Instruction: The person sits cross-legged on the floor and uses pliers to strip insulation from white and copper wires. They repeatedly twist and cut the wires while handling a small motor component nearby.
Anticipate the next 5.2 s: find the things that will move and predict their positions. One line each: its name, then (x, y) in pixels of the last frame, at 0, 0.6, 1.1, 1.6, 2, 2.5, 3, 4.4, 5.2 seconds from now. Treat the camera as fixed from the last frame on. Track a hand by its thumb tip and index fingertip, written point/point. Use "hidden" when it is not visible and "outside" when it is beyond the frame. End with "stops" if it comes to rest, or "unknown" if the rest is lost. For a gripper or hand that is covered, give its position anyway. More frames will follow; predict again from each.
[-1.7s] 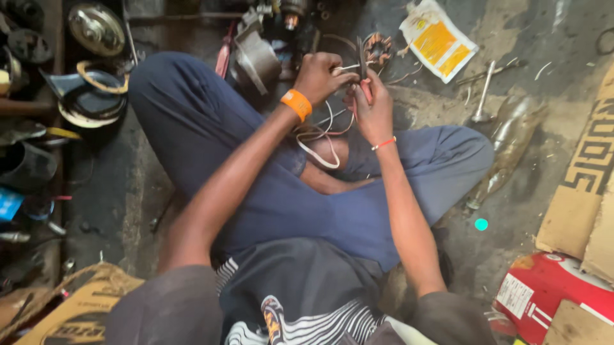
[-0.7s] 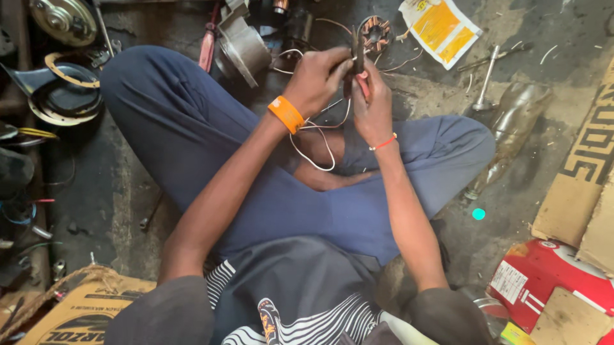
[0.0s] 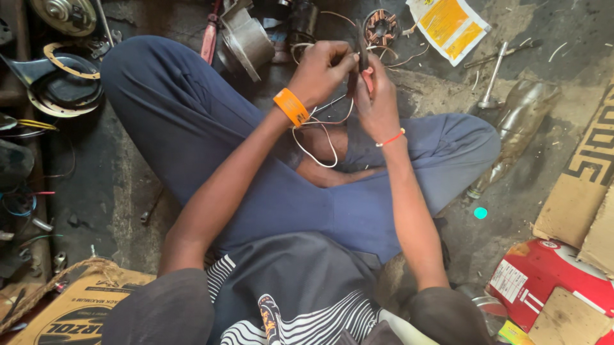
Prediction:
red-handled pliers: (365, 67) (360, 62) (374, 67) (367, 73) (374, 65) (388, 59) (405, 80) (356, 95) (356, 95)
left hand: (359, 56)/(349, 67) (359, 25)/(371, 27) (364, 67)/(361, 55) (360, 70)/(339, 67) (370, 55)/(343, 57) (369, 61)/(351, 64) (341, 78)/(323, 79) (327, 87)/(326, 102) (321, 63)/(322, 67)
right hand: (359, 74)/(359, 58) (351, 72)/(351, 59) (363, 77)/(358, 65) (357, 79)/(354, 65) (363, 68)/(359, 59) (372, 67)/(374, 55) (402, 77)/(396, 74) (396, 70)/(388, 73) (363, 111)/(358, 114)

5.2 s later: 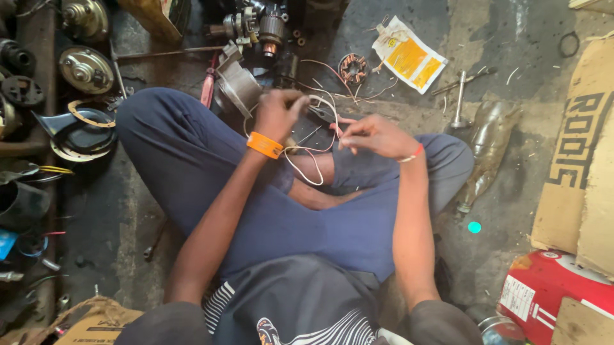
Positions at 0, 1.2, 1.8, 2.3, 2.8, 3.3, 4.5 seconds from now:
long white wire: (319, 144) (312, 138) (305, 134) (317, 140) (312, 146) stops
left hand: (307, 101)/(308, 104) (284, 124)/(278, 100) (172, 149)/(117, 122) (313, 146)/(302, 100) (299, 86)/(304, 89) (305, 94)/(308, 95) (310, 77)/(313, 80)
right hand: (349, 139)/(345, 143) (385, 104)/(379, 109) (367, 107)/(361, 110) (347, 126)/(342, 130) (432, 108)/(427, 105) (413, 176)/(462, 169) (339, 128)/(354, 103)

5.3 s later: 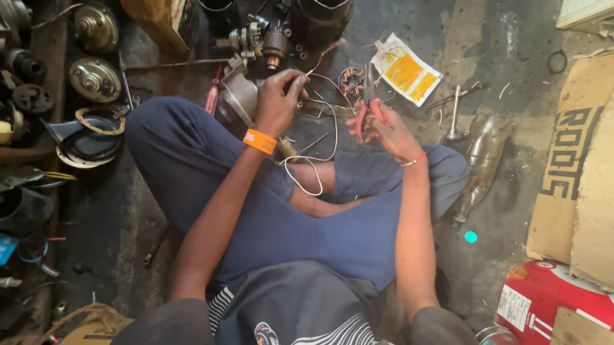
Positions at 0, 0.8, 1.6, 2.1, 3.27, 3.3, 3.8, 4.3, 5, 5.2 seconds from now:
red-handled pliers: (368, 103) (341, 106) (336, 108) (331, 110) (338, 109) stops
long white wire: (324, 157) (319, 157) stops
left hand: (304, 78)/(307, 82) (325, 102)/(321, 105) (323, 102)/(322, 106) (319, 103)/(318, 101) (329, 98)/(323, 97) (329, 98)/(323, 97) (329, 97)/(323, 96) (328, 95)/(328, 104) (325, 102)/(323, 99) (326, 105)/(324, 102)
right hand: (370, 118)/(359, 109) (336, 116)/(331, 115) (329, 122)/(330, 114) (327, 121)/(328, 114) (336, 117)/(337, 109) (335, 117)/(337, 108) (336, 118)/(336, 117) (337, 118)/(338, 105) (333, 119)/(333, 114) (334, 122)/(335, 122)

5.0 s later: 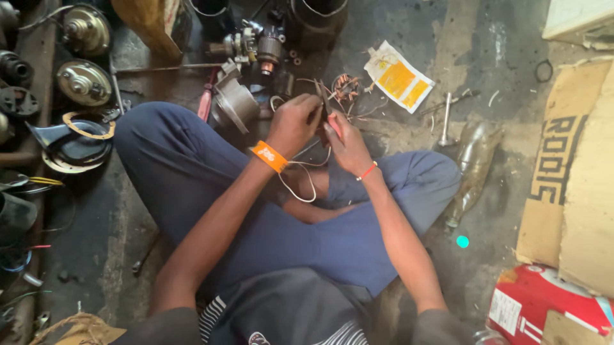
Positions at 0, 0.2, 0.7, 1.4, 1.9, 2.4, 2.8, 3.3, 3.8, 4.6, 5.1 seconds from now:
red-handled pliers: (330, 114) (331, 116) (335, 112) (334, 114) (340, 109) (320, 123) (319, 124) (316, 119) (331, 111) (335, 115) (337, 115)
left hand: (319, 108)/(317, 105) (320, 110)/(318, 108) (323, 103)/(323, 109) (325, 100)/(325, 115) (329, 102)/(328, 118) (317, 88)/(325, 85) (311, 105)/(312, 81) (305, 111)/(305, 83) (324, 114)/(317, 103) (326, 115)/(314, 113) (331, 111)/(310, 114)
right hand: (326, 125)/(326, 119) (327, 128)/(329, 128) (329, 123)/(329, 118) (328, 121)/(327, 110) (334, 118)/(331, 112) (320, 127)/(315, 126) (318, 121)/(316, 128) (318, 117)/(311, 123) (328, 121)/(326, 108) (337, 128)/(332, 108) (335, 122)/(336, 103)

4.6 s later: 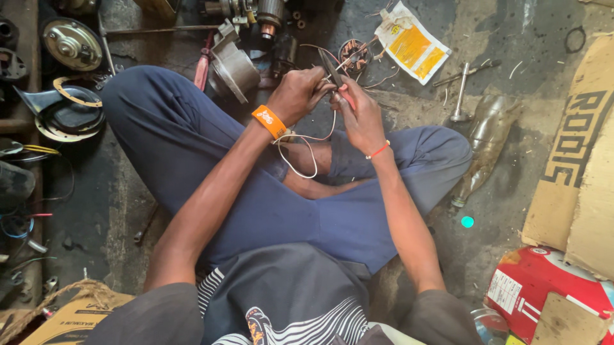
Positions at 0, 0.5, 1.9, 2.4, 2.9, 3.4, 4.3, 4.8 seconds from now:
red-handled pliers: (341, 86) (343, 86) (355, 79) (340, 84) (344, 83) (351, 91) (347, 83) (343, 81)
left hand: (332, 85)/(319, 83) (337, 82)/(314, 85) (331, 70)/(304, 81) (326, 67)/(312, 80) (337, 76)/(311, 83) (331, 62)/(303, 80) (338, 80)/(314, 88) (337, 74)/(313, 86)
right hand: (342, 100)/(338, 78) (341, 93)/(343, 73) (351, 84)/(345, 80) (337, 94)/(332, 79) (339, 94)/(338, 79) (351, 94)/(346, 93) (343, 91)/(338, 77) (338, 89)/(336, 76)

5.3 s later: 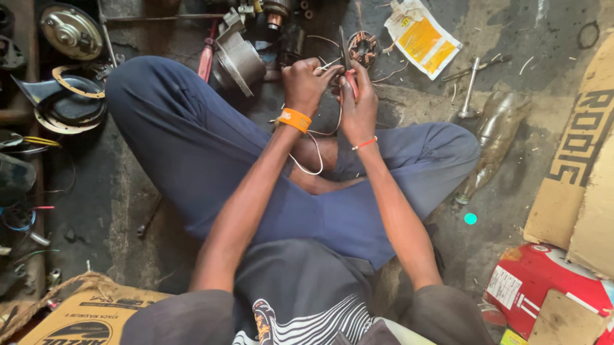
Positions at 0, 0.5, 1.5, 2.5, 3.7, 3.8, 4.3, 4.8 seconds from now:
red-handled pliers: (348, 72) (354, 72) (353, 72) (363, 73) (387, 86) (369, 96) (352, 106) (352, 106)
long white wire: (322, 134) (327, 132) (329, 131) (342, 95) (326, 127) (338, 118) (320, 132) (316, 132)
left hand: (343, 62)/(320, 74) (349, 61)/(323, 82) (348, 88)/(336, 95) (352, 94)/(347, 104) (351, 138)/(340, 149) (345, 131)/(333, 143) (331, 96)/(319, 108) (320, 80)/(325, 81)
right hand: (344, 82)/(349, 64) (350, 80)/(361, 56) (344, 72)/(360, 59) (351, 73)/(374, 59) (379, 82)/(384, 76) (366, 102)/(366, 90) (348, 105)/(352, 74) (397, 72)/(392, 73)

